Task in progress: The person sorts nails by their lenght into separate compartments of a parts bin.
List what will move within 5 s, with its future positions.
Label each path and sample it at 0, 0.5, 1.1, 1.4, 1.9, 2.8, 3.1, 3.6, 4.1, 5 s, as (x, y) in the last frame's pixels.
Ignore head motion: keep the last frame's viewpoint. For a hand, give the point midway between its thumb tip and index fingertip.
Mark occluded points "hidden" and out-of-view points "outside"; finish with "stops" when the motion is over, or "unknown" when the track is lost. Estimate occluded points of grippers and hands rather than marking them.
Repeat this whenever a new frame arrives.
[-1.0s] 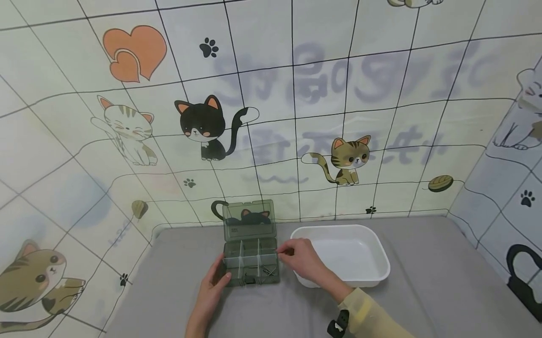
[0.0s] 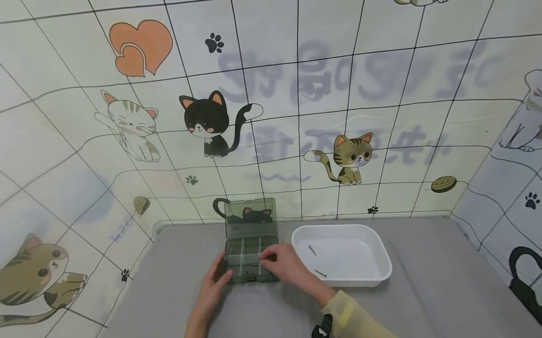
small metal nail: (257, 260) (252, 263) (250, 263) (250, 263) (252, 272) stops
small metal nail: (321, 273) (321, 273) (321, 273) (321, 273) (321, 273) (321, 273) (321, 273) (321, 273) (318, 272) (308, 259)
right hand: (262, 262) (257, 264) (256, 262) (256, 262) (268, 260) (323, 271) (326, 275) (325, 276) (324, 275) (314, 261)

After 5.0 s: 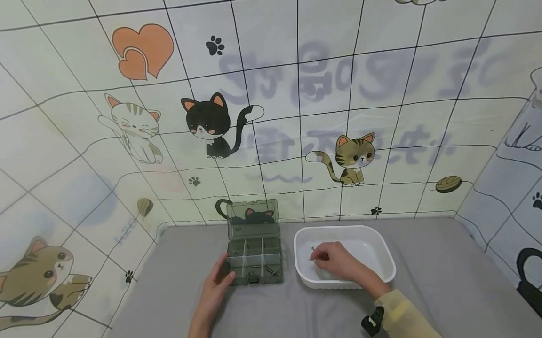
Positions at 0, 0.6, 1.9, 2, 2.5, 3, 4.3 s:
small metal nail: (311, 260) (305, 256) (294, 256) (294, 257) (288, 260) (279, 266) (270, 272)
right hand: (316, 262) (312, 258) (300, 257) (299, 258) (293, 262) (287, 268) (278, 274)

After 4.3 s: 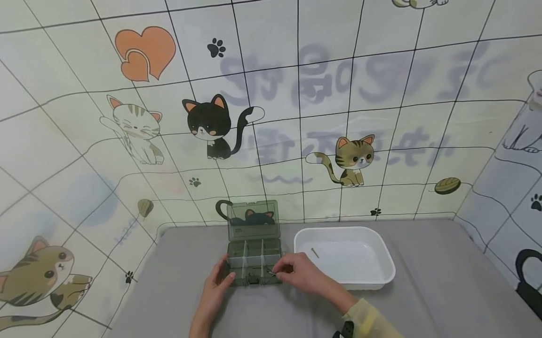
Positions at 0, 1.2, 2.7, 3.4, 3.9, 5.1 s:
small metal nail: (270, 272) (254, 267) stops
right hand: (278, 275) (261, 266) (294, 250) (311, 247) (317, 246) (323, 251)

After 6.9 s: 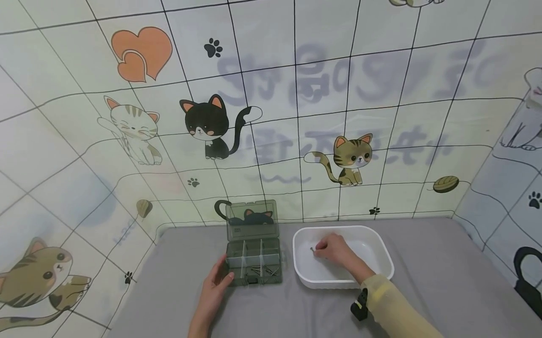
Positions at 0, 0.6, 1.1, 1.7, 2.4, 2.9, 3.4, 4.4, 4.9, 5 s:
small metal nail: (313, 251) (314, 250) (312, 253) (313, 251) (312, 251) (312, 249) (308, 251) (280, 256) (268, 262) (265, 263)
right hand: (319, 253) (318, 255) (319, 256) (320, 255) (319, 255) (318, 253) (313, 254) (286, 258) (273, 264) (270, 265)

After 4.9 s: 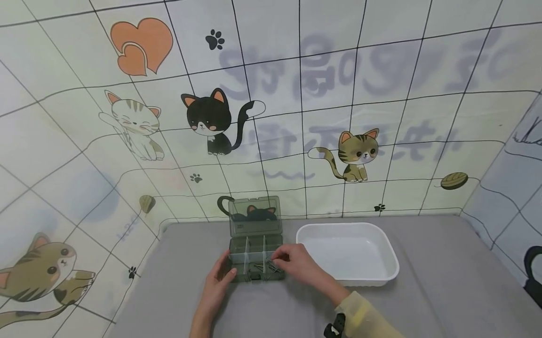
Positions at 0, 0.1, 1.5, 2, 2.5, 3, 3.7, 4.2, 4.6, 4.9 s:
green translucent parts bin with hinged lid: (257, 240) (257, 240) (257, 240) (257, 240) (256, 241) (256, 241) (255, 243) (255, 246) (255, 250) (255, 254)
small metal nail: (271, 259) (268, 261) (259, 263) hidden hidden hidden hidden hidden hidden hidden
right hand: (276, 261) (273, 262) (263, 256) (282, 231) (284, 218) (282, 218) (278, 222) (283, 225) (283, 218) (275, 227)

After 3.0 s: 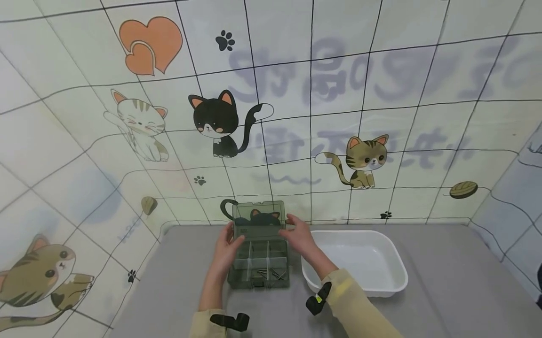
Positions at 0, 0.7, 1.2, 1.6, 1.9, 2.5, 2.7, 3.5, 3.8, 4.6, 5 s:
green translucent parts bin with hinged lid: (259, 246) (258, 248) (258, 252) (259, 256) (259, 260) stops
left hand: (241, 229) (238, 231) (233, 228) (234, 233) (237, 237) (245, 256) (250, 262) (251, 259) (251, 260) (252, 269) (253, 268)
right hand: (287, 223) (283, 227) (288, 230) (288, 224) (280, 232) (275, 263) (275, 279) (269, 279) (270, 277) (274, 278) (276, 278)

